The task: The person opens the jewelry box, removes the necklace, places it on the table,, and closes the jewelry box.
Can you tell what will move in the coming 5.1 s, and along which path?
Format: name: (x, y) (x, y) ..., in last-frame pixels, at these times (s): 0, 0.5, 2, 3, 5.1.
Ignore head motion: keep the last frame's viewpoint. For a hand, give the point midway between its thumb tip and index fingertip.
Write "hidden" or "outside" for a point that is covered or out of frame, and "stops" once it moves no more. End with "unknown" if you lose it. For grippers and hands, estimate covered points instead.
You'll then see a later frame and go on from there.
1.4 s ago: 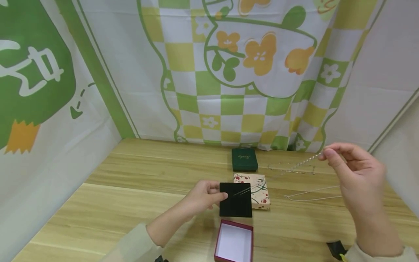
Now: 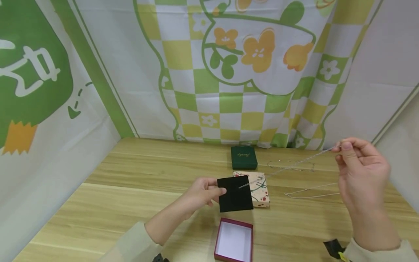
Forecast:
silver chain necklace: (289, 167) (342, 152) (305, 197) (333, 217) hidden
black foam insert: (235, 194) (226, 190) (228, 198) (228, 201) (229, 205)
left hand: (218, 191) (212, 187) (208, 194) (208, 196) (208, 197)
right hand: (333, 141) (335, 146) (324, 169) (353, 181) unknown

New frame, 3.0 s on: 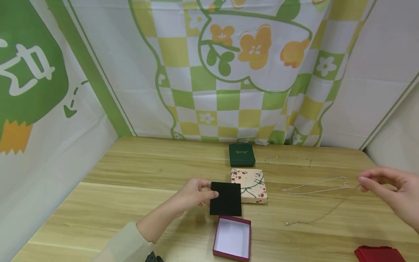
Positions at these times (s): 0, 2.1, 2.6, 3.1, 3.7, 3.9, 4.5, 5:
silver chain necklace: (329, 213) hidden hidden (337, 219) stops

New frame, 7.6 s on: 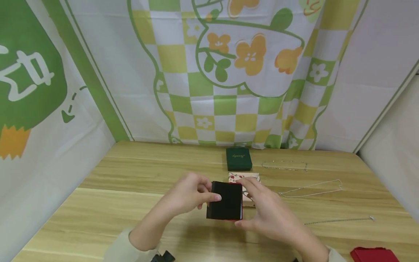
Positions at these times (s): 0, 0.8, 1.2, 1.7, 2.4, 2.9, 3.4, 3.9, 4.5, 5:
black foam insert: (225, 200) (235, 187) (235, 188) (235, 190) (231, 196) (231, 197) (230, 196) (227, 197) (241, 186) (243, 188)
red jewelry box base: (226, 202) (235, 189) (235, 189) (236, 190) (231, 196) (231, 198) (230, 197) (227, 198) (241, 186) (244, 188)
left hand: (210, 197) (218, 187) (217, 194) (218, 191) (221, 184) (220, 185) (221, 184) (224, 185) (221, 187) (224, 187)
right hand: (229, 199) (238, 189) (239, 189) (238, 190) (235, 195) (235, 195) (234, 195) (231, 195) (244, 186) (247, 187)

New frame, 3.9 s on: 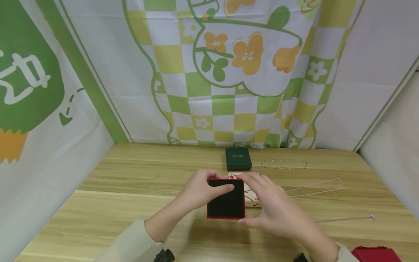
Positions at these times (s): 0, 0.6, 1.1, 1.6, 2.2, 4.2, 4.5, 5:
black foam insert: (226, 198) (239, 186) (242, 188) (240, 188) (236, 185) stops
red jewelry box base: (226, 199) (239, 187) (242, 189) (241, 188) (237, 187) stops
red jewelry box lid with gold lettering: (376, 255) (376, 255) (376, 255) (376, 255) (376, 255) hidden (353, 228) (310, 199)
left hand: (222, 186) (219, 188) (223, 188) (221, 187) (217, 185) (214, 184) (216, 184) (218, 184)
right hand: (230, 196) (243, 187) (245, 187) (246, 184) (308, 182) unknown

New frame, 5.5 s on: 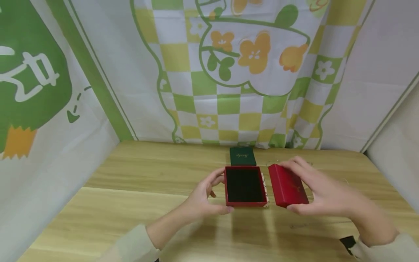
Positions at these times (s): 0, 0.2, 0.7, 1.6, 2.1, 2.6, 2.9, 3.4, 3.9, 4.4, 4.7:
red jewelry box base: (245, 187) (244, 188) (241, 189) (234, 194) (233, 193) hidden hidden hidden hidden hidden hidden
red jewelry box lid with gold lettering: (288, 186) (278, 186) (264, 183) (250, 186) (251, 186) (250, 183) (251, 184) (252, 183) (252, 185) (255, 186) (257, 192)
right hand: (273, 184) (263, 185) (249, 181) (237, 182) (236, 183) (251, 170) (250, 173) (250, 175) (250, 182) (253, 186) (253, 193)

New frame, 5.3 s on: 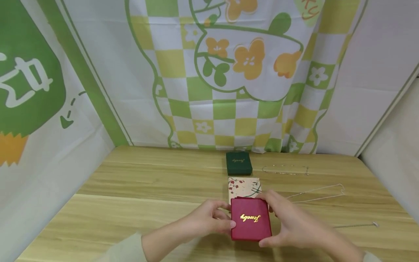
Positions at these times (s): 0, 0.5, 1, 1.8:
red jewelry box lid with gold lettering: (251, 219) (251, 228) (251, 234) (249, 238)
left hand: (229, 214) (231, 225) (232, 232) (231, 235)
right hand: (248, 218) (248, 226) (247, 231) (245, 235)

